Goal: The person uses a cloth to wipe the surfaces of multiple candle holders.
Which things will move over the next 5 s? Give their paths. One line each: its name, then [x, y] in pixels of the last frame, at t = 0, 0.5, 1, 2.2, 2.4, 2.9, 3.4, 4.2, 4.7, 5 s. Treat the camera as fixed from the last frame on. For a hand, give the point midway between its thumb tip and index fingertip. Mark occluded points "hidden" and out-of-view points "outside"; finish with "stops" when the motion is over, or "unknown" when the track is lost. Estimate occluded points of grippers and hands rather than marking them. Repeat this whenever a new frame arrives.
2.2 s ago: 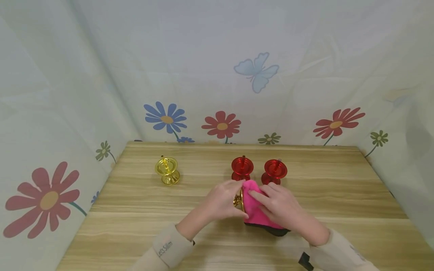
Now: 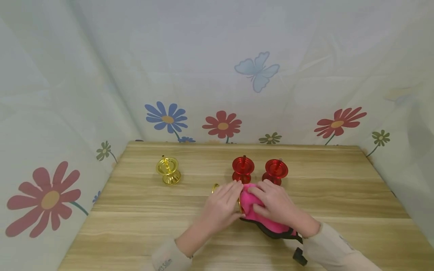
pink cloth with black trim: [264, 213] [263, 213] [264, 213] [264, 213] [265, 211] [261, 196] [254, 205] [251, 218] [257, 218] [259, 219]
gold candle holder: [234, 201] [233, 201] [234, 199] [234, 198] [233, 197] [231, 191] [233, 190] [236, 193] [238, 200] [239, 200]
left hand: [240, 197] [239, 200] [239, 198] [239, 196] [235, 194] [232, 187] [237, 186] [237, 189] [243, 198] [244, 200]
right hand: [246, 196] [245, 198] [245, 197] [247, 195] [251, 191] [259, 184] [249, 192] [247, 196] [251, 194] [251, 192]

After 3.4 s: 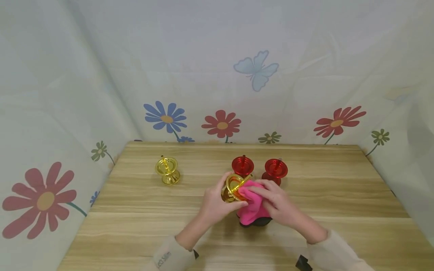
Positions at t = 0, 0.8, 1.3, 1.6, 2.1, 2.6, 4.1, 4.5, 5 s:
pink cloth with black trim: [254, 205] [251, 218] [257, 218] [259, 219] [264, 221] [263, 227] [258, 225] stops
gold candle holder: [233, 190] [236, 193] [238, 200] [239, 201] [238, 205] [235, 215] [235, 200] [234, 209] [237, 200]
left hand: [237, 186] [237, 190] [243, 198] [244, 200] [244, 199] [242, 199] [238, 196] [237, 193] [241, 197]

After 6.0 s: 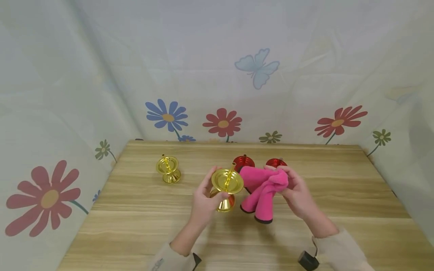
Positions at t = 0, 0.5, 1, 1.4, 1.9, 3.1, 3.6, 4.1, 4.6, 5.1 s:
pink cloth with black trim: [263, 190] [250, 199] [246, 203] [247, 204] [253, 206] [257, 203] stops
gold candle holder: [227, 187] [232, 180] [234, 181] [234, 183] [237, 189] [242, 186] stops
left hand: [219, 177] [222, 170] [228, 172] [227, 172] [228, 172] [226, 171] [232, 175] [227, 172] [234, 176] [229, 172]
right hand: [267, 177] [254, 185] [247, 192] [249, 192] [253, 190] [259, 188] [261, 187] stops

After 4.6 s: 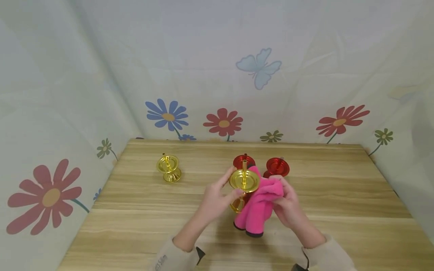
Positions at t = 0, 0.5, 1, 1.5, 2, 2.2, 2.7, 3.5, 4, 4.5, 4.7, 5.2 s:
pink cloth with black trim: [259, 203] [260, 200] [257, 200] [260, 203] [257, 203] [256, 203] [259, 201] [267, 204] [268, 205] stops
gold candle holder: [243, 187] [244, 184] [243, 183] [243, 189] [239, 190] [239, 190] [232, 188] [216, 164] [217, 166] stops
left hand: [235, 175] [229, 171] [237, 175] [234, 177] [234, 179] [233, 180] [226, 176] [212, 158] [213, 160] [209, 162] [202, 161] [168, 155]
right hand: [262, 186] [262, 185] [259, 187] [262, 187] [258, 187] [258, 187] [261, 187] [271, 189] stops

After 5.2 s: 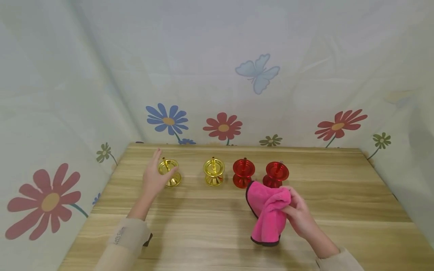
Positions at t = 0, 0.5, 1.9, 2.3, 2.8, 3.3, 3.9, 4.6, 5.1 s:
pink cloth with black trim: [268, 210] [268, 210] hidden [272, 198] [267, 192] [263, 203] [267, 206] [260, 211] [258, 211]
gold candle holder: [170, 172] [169, 172] [178, 180] [204, 197] [234, 208] [239, 207] stops
left hand: [168, 158] [159, 167] [173, 175] [201, 190] [232, 203] [238, 205] stops

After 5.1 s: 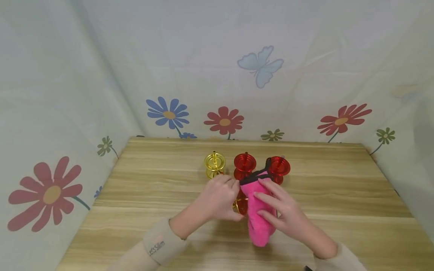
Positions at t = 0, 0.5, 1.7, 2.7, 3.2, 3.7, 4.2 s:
pink cloth with black trim: [259, 206] [265, 227] [268, 208] [271, 223] [270, 219] stops
left hand: [236, 199] [241, 203] [242, 204] [243, 203] [245, 199] [244, 200] [245, 197]
right hand: [250, 202] [250, 201] [248, 211] [249, 202] [251, 199] [248, 201] [250, 197]

